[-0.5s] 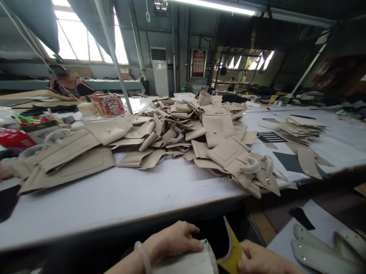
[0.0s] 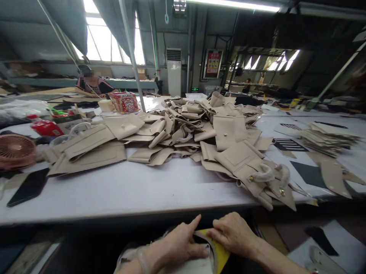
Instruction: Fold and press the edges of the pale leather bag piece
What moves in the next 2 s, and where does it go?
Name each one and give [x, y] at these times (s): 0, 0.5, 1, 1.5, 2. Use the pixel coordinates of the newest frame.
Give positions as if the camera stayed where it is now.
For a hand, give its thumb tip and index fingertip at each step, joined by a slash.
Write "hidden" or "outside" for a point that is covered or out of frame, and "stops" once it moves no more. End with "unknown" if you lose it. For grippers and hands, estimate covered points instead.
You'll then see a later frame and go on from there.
pale leather bag piece: [192, 264] [191, 262] [189, 267] outside [183, 272]
yellow curved plastic template: [218, 250] [218, 251] [219, 254] [213, 273] [226, 263]
left hand: [206, 255]/[200, 216] [205, 253]/[202, 251] [208, 251]/[202, 253] [203, 253]/[200, 257] [203, 250]/[205, 247]
right hand: [208, 231]/[220, 236] [205, 233]/[217, 237] [206, 231]/[215, 242] [206, 242]/[210, 256] [226, 248]/outside

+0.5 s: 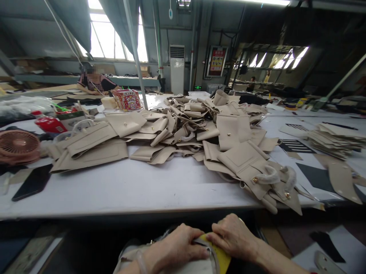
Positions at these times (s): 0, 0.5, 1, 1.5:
pale leather bag piece: [192, 265] [190, 269] outside [184, 273]
yellow curved plastic template: [220, 254] [221, 257] outside [228, 267]
right hand: [207, 235]/[219, 239] [208, 233]/[216, 244] [208, 244]/[212, 258] [228, 252]/outside

